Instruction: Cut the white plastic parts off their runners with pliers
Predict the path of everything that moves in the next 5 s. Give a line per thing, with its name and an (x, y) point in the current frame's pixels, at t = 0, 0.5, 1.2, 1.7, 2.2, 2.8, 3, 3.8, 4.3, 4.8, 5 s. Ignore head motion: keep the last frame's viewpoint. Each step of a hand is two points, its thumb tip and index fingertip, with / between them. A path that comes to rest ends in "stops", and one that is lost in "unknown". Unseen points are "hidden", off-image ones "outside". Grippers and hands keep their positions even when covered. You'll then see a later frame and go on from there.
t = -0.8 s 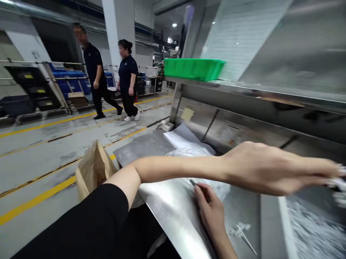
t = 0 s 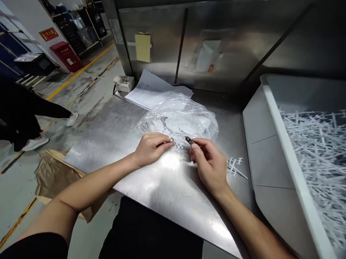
small metal cutting pliers: (190, 141) (187, 145) (186, 144) (185, 146) (183, 148) (184, 145) (188, 143) (186, 146) (185, 145) (183, 148) (182, 148)
white plastic runner with parts: (177, 144) (180, 151) (183, 151) (182, 152) (181, 152) (183, 152) (183, 150) (175, 142) stops
left hand: (175, 144)/(174, 146) (179, 151)/(178, 154) (181, 151)/(180, 153) (180, 151)/(180, 152) (179, 150)/(177, 154) (181, 151)/(180, 153) (180, 149)/(181, 149) (172, 142)/(173, 147) (174, 143)/(173, 150) stops
right hand: (193, 145)/(190, 143) (189, 148)/(188, 145) (188, 146)/(186, 148) (189, 149)/(187, 148) (186, 151)/(184, 149) (186, 146)/(184, 150) (192, 143)/(189, 148) (189, 148)/(186, 148) (189, 146)/(186, 149) (186, 150)/(185, 150) (186, 150)/(184, 151)

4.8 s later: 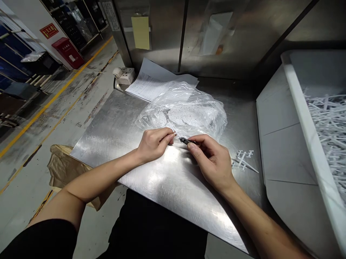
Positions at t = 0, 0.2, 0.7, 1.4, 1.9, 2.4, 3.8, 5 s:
small metal cutting pliers: (185, 141) (185, 141) (187, 139) (193, 134) (189, 136) (189, 136) (186, 142) (190, 138)
white plastic runner with parts: (176, 137) (177, 137) (178, 137) (182, 140) (185, 144) (185, 145) (184, 146) (177, 134)
left hand: (174, 134)/(173, 143) (174, 135)/(173, 143) (175, 136)/(176, 137) (179, 142)/(181, 141) (179, 145)/(181, 145) (180, 146)/(179, 148) (180, 147)/(178, 150) (173, 134)/(173, 142)
right hand: (189, 143)/(188, 143) (188, 143)/(187, 144) (190, 138)/(189, 145) (194, 136)/(194, 135) (192, 137)/(191, 138) (192, 139)/(191, 138) (189, 143)/(188, 143) (194, 140)/(192, 138)

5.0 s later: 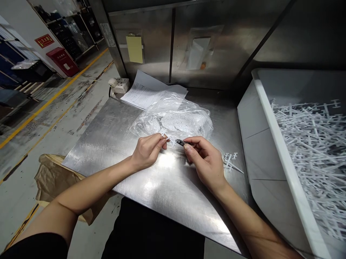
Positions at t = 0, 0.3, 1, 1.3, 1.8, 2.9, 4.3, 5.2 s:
small metal cutting pliers: (181, 143) (180, 144) (181, 144) (181, 144) (180, 143) (177, 146) (179, 150) (168, 142)
white plastic runner with parts: (169, 140) (169, 140) (169, 140) (169, 140) (171, 142) (169, 143) (46, 197) hidden
left hand: (165, 140)/(166, 148) (166, 141)/(165, 149) (166, 141)/(165, 150) (166, 141)/(166, 149) (167, 141)/(167, 147) (166, 142)/(168, 145) (47, 195)/(49, 193) unknown
right hand: (184, 145)/(183, 143) (184, 146)/(183, 144) (185, 145)/(182, 143) (185, 146)/(182, 144) (183, 144)/(182, 145) (181, 147)/(180, 148) (179, 152)/(176, 146) (164, 149)/(165, 140)

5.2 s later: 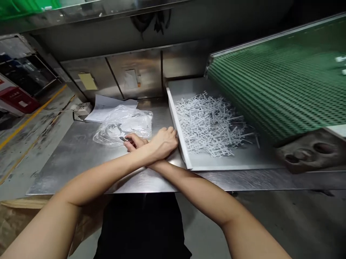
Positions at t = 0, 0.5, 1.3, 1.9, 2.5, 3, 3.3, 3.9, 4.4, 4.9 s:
small metal cutting pliers: (124, 140) (129, 136) (137, 129) (137, 130) (133, 134) stops
white plastic runner with parts: hidden (156, 127) (142, 141) (137, 142) (135, 141) (136, 142) stops

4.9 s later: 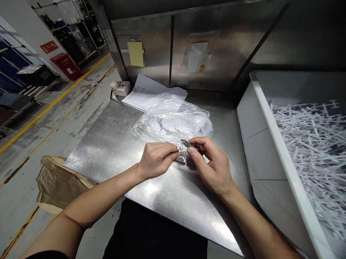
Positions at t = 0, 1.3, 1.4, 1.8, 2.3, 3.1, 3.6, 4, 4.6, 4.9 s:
white plastic runner with parts: (183, 153) (183, 150) (181, 148) (174, 141) (175, 142) (175, 143) (175, 144) (176, 146) (182, 152) (183, 151)
left hand: (182, 152)/(181, 153) (180, 151)/(181, 152) (177, 148)/(179, 149) (172, 140)/(172, 146) (172, 140)/(172, 146) (171, 140)/(172, 146) (172, 141)/(173, 148) (173, 144)/(173, 148) (180, 151)/(178, 157) (180, 151)/(178, 158)
right hand: (189, 148)/(187, 145) (186, 143)/(187, 149) (188, 142)/(188, 147) (188, 146)/(186, 144) (186, 147)/(185, 145) (186, 147)/(184, 147) (184, 149)/(183, 149) (184, 147)/(184, 151) (190, 144)/(189, 145) (190, 146)/(189, 146)

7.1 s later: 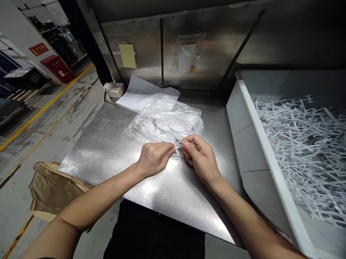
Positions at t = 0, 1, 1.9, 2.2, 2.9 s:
white plastic runner with parts: (177, 147) (170, 141) (170, 143) (170, 143) (174, 143)
left hand: (174, 148)/(175, 151) (165, 140)/(166, 146) (166, 143)/(165, 148) (166, 143)/(166, 149) (167, 141)/(165, 144)
right hand: (183, 140)/(184, 147) (183, 143)/(181, 143) (182, 146)/(180, 145) (182, 147)/(180, 145) (182, 142)/(183, 146)

